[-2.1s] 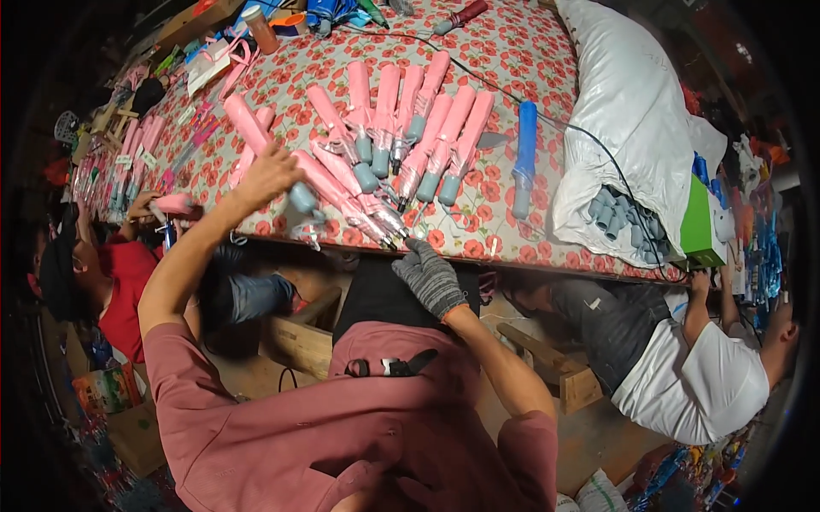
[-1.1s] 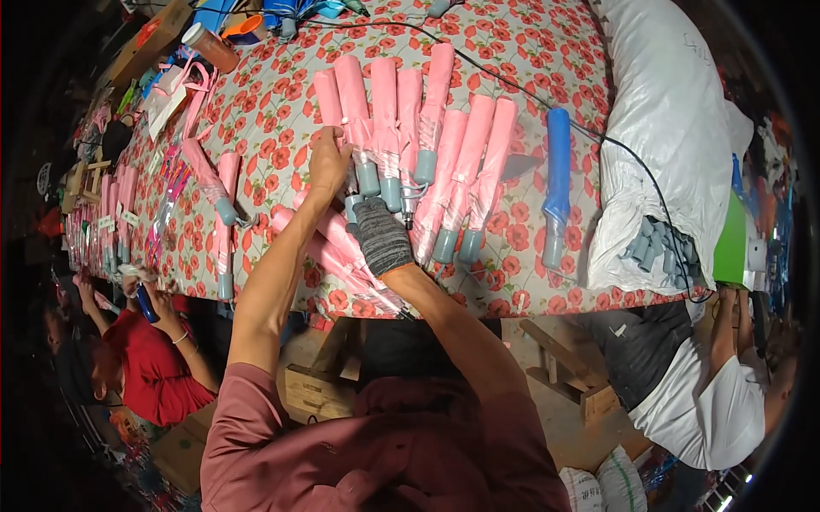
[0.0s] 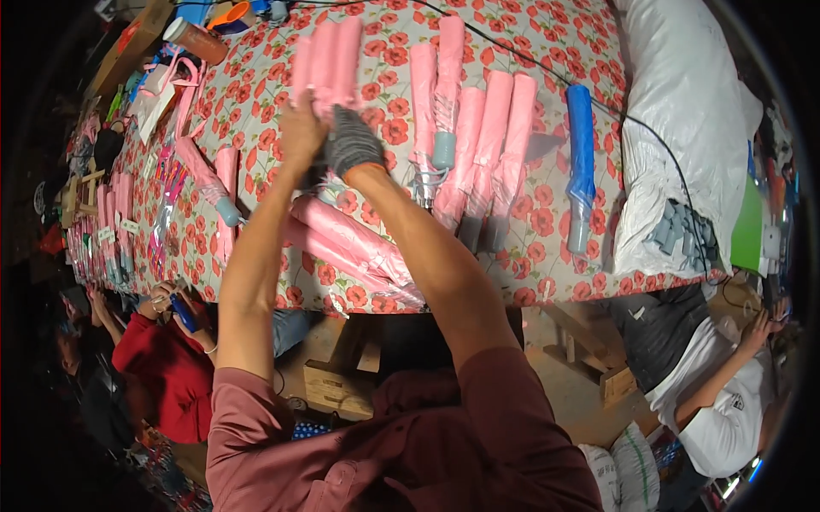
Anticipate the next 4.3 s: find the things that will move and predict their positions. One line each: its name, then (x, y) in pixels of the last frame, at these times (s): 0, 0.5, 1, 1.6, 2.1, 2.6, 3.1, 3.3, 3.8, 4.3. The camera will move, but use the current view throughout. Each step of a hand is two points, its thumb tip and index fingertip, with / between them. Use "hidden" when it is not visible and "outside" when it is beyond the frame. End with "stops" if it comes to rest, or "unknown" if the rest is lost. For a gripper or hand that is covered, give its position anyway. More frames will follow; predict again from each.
bunch of three pink umbrellas: (324, 83) (263, 106) stops
pink folded umbrella: (423, 115) (423, 115) (396, 129) (447, 198) (515, 266) (515, 266) (515, 266) (515, 266) (515, 266) (458, 331)
pink folded umbrella: (447, 90) (447, 90) (420, 98) (429, 164) (295, 169) (280, 160) (243, 198) (225, 203) (207, 204) (207, 204)
pair of pink umbrellas: (501, 156) (501, 156) (501, 156) (480, 144) (327, 154) (292, 156) stops
pink folded umbrella: (343, 259) (339, 264) (523, 233) (518, 223) (518, 223) (506, 214) (411, 187) (422, 208) stops
pink folded umbrella: (359, 239) (357, 249) (543, 236) (543, 223) (543, 223) (528, 209) (432, 177) (448, 201) stops
left hand: (325, 115)/(309, 90) (345, 141)/(340, 119) (418, 127)/(394, 117) (423, 199)/(416, 189) (297, 198)/(293, 181) (417, 160)/(401, 129) (306, 246)/(306, 216) (285, 264)/(293, 236) (329, 215)/(323, 194) (402, 256)/(408, 232)
right hand: (336, 130)/(341, 116) (351, 271)/(343, 241) (504, 274)/(536, 248) (454, 201)/(495, 162) (341, 228)/(373, 179) (494, 239)/(522, 211) (418, 199)/(436, 172) (483, 227)/(504, 205) (635, 206)/(643, 195) (643, 301)/(637, 294)

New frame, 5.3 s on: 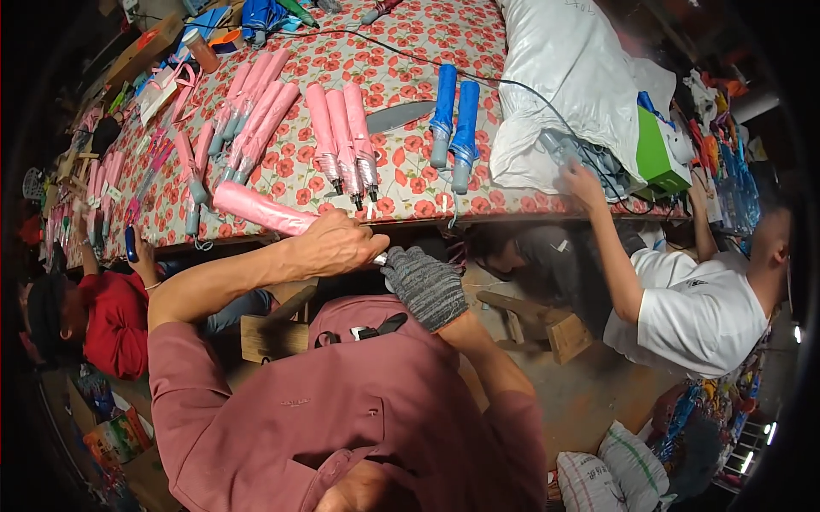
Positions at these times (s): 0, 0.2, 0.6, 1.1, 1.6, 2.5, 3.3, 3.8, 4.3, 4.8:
pink folded umbrella: (292, 223) (282, 230) (295, 257) (270, 248) (256, 247) (279, 253) (314, 243) (250, 262) (206, 275) (227, 281)
grey umbrella handle: (448, 278) (411, 295) (443, 278) (468, 265) (466, 268) (451, 251) (442, 243) (429, 288) (405, 290) (412, 294)
left hand: (370, 253)/(365, 243) (360, 259)/(368, 241) (358, 267)/(388, 245) (364, 253)/(388, 242) (382, 259)/(402, 241) (375, 252)/(386, 239) (376, 255)/(383, 241) (374, 283)/(390, 275) (371, 306)/(362, 306) (385, 302)/(377, 300)
right hand: (390, 274)/(399, 261) (409, 287)/(409, 270) (456, 268)/(452, 251) (485, 259)/(473, 245) (467, 272)/(467, 253) (464, 253)/(458, 238) (459, 238)/(448, 235) (432, 286)/(435, 269) (412, 305)/(410, 279) (405, 302)/(405, 277)

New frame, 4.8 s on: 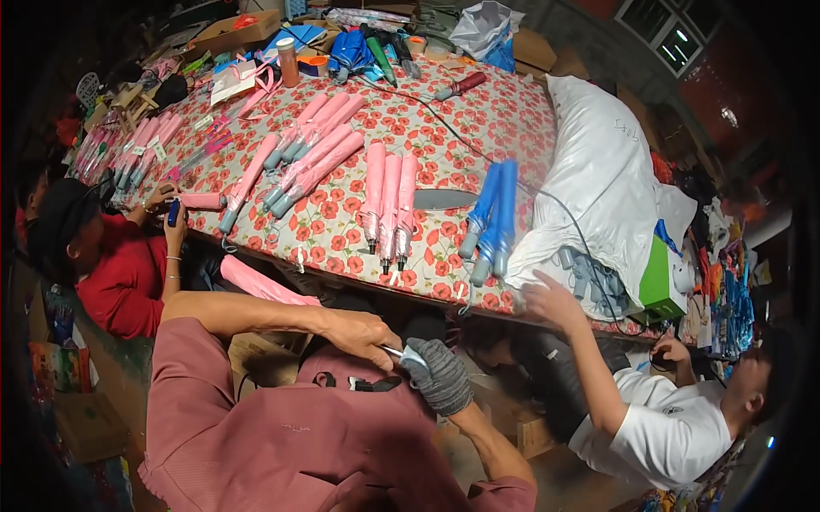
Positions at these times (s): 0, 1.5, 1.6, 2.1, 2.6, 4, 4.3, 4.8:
pink folded umbrella: (295, 301) (292, 284) (298, 277) (302, 304) (297, 285) (316, 285) (319, 253) (300, 165)
grey umbrella handle: (414, 361) (428, 342) (429, 339) (415, 355) (426, 347) (421, 338) (369, 304) (285, 203)
left hand: (390, 360)/(382, 357) (382, 335)/(378, 328) (381, 333)/(377, 326) (383, 350)/(381, 348) (388, 344)/(378, 338) (361, 319)/(357, 305) (354, 284)/(354, 279) (332, 217)/(341, 211)
right hand: (407, 365)/(412, 345) (419, 346)/(422, 326) (421, 341)/(427, 320) (410, 361)/(416, 340) (416, 358)/(419, 343) (414, 336)/(421, 322) (377, 325)/(399, 300) (553, 274)/(564, 271)

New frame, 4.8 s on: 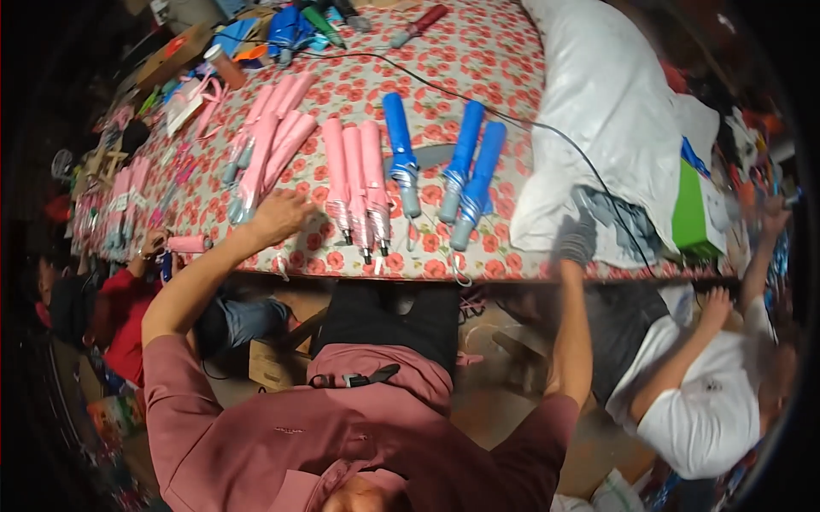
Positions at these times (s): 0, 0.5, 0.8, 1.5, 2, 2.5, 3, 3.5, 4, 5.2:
pink folded umbrella: (337, 177) (322, 182) (308, 219) (297, 292) (302, 343) (315, 346) (308, 344) (303, 340) (292, 336) (276, 318)
grey umbrella handle: hidden hidden (559, 228) (399, 345) (470, 331) (473, 321) (458, 307) (455, 304) (451, 305) (447, 290)
left hand: (298, 217)/(306, 207) (334, 211)/(341, 203) (338, 242)/(345, 233) (353, 319)/(370, 306) (364, 350)/(393, 324) (377, 348)/(404, 321) (373, 343)/(398, 314) (373, 332)/(396, 308) (379, 329)/(396, 312) (373, 312)/(376, 299)
right hand: (566, 215)/(578, 209) (562, 203)/(568, 192) (531, 233)/(541, 222) (396, 343)/(394, 322) (430, 314)/(436, 291) (450, 306)/(456, 282) (462, 310)/(467, 282) (462, 314)/(462, 284) (459, 311)/(462, 284) (460, 301)/(461, 275)

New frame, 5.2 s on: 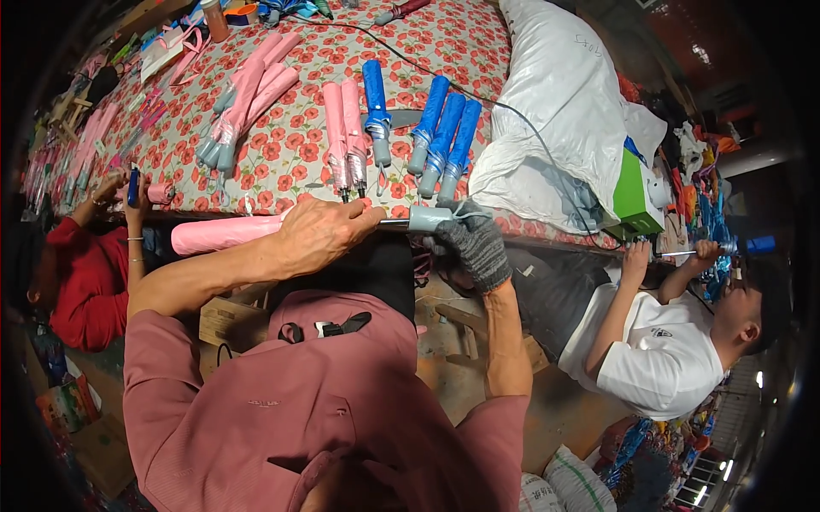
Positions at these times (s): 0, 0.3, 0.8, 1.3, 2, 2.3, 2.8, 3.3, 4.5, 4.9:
pink folded umbrella: (260, 232) (254, 229) (250, 224) (256, 217) (234, 244) (226, 245) (224, 243) (217, 263) (233, 259) (223, 254)
grey umbrella handle: (429, 218) (422, 216) (413, 222) (403, 234) (373, 266) (367, 277) (361, 285) (365, 282) (366, 297) (355, 280)
left hand: (363, 227)/(369, 214) (355, 222)/(362, 209) (347, 225)/(358, 208) (341, 234)/(351, 219) (344, 281)/(335, 273) (337, 289)/(331, 282) (331, 287)/(321, 277) (331, 298)/(323, 296) (328, 311)/(311, 302) (331, 288)/(308, 280)
right hand: (441, 228)/(442, 206) (432, 224)/(428, 211) (423, 229)/(420, 216) (403, 255)/(411, 222) (388, 283)/(387, 261) (380, 289)/(379, 269) (370, 280)/(370, 261) (375, 288)/(378, 274) (366, 314)/(363, 284) (369, 300)/(361, 269)

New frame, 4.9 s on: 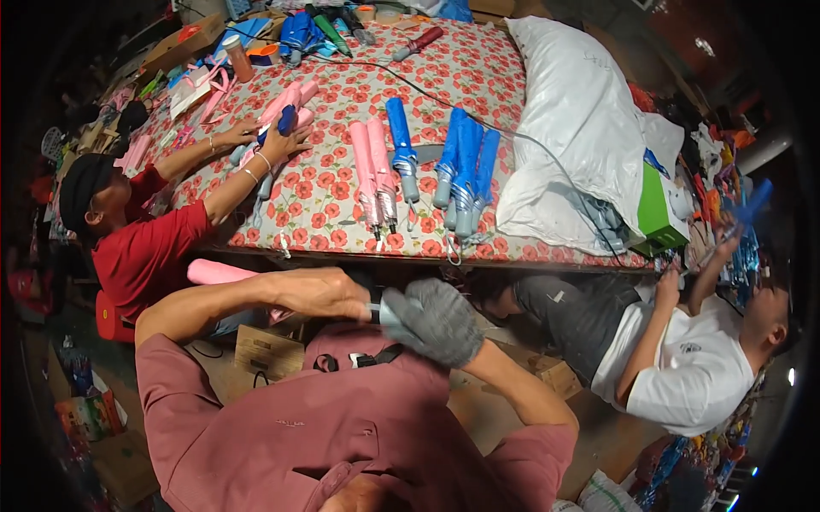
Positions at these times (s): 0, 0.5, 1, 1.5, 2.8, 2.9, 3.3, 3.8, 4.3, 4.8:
pink folded umbrella: (263, 287) (269, 258) (287, 214) (216, 173) stops
pink folded umbrella: (365, 178) (365, 178) (365, 178) (365, 178) (326, 223) (315, 237) (297, 262) (293, 289) (298, 282) (301, 284)
grey umbrella handle: (389, 314) (398, 289) (336, 262) (222, 215) stops
grey umbrella handle: hidden hidden hidden hidden (408, 248) (414, 260) (438, 310) (473, 283) (468, 279) (472, 275)
left hand: (366, 320)/(344, 313) (362, 293)/(347, 278) (325, 244)/(331, 236) (341, 208)/(354, 197) (371, 239)/(382, 232) (366, 254)/(379, 246) (352, 286)/(371, 271) (381, 298)/(405, 274) (399, 287)/(416, 270) (395, 284)/(415, 266)
right hand: (403, 332)/(395, 303) (394, 305)/(396, 279) (367, 295)/(380, 257) (544, 200)/(550, 197) (400, 265)/(406, 246) (399, 272)/(405, 257) (429, 302)/(430, 298) (491, 266)/(478, 263) (484, 274)/(479, 262) (473, 277)/(474, 259)

